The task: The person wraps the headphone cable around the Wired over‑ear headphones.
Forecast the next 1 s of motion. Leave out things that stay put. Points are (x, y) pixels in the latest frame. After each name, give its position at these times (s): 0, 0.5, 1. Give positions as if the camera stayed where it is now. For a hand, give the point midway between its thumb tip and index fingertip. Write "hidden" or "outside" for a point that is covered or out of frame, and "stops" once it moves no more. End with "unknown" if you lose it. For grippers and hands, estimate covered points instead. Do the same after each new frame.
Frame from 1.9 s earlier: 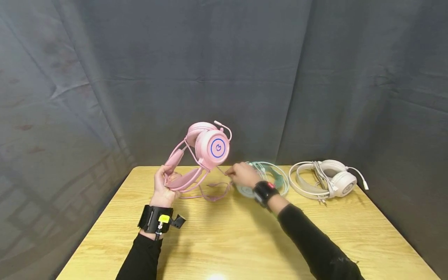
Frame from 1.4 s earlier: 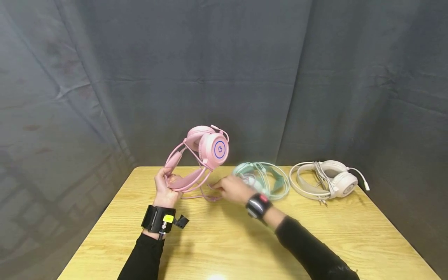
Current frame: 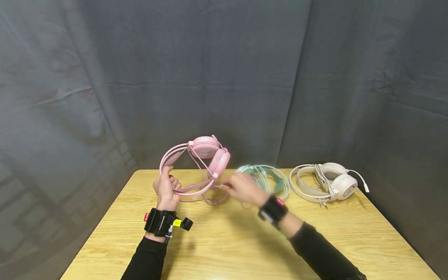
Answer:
right hand: (223, 190) (225, 187) (227, 165)

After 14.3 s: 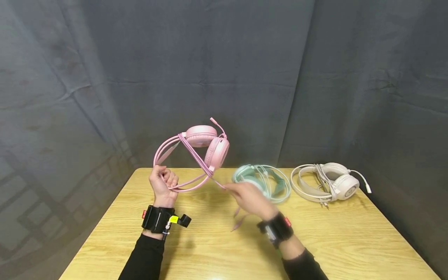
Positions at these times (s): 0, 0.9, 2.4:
left hand: (163, 174) (168, 170) (173, 167)

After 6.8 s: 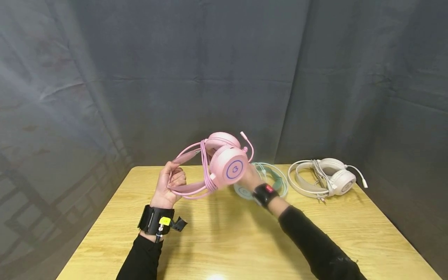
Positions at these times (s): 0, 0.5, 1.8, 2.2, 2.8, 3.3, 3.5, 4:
pink wired over-ear headphones: hidden (213, 164) (212, 167) (207, 169) (197, 178) stops

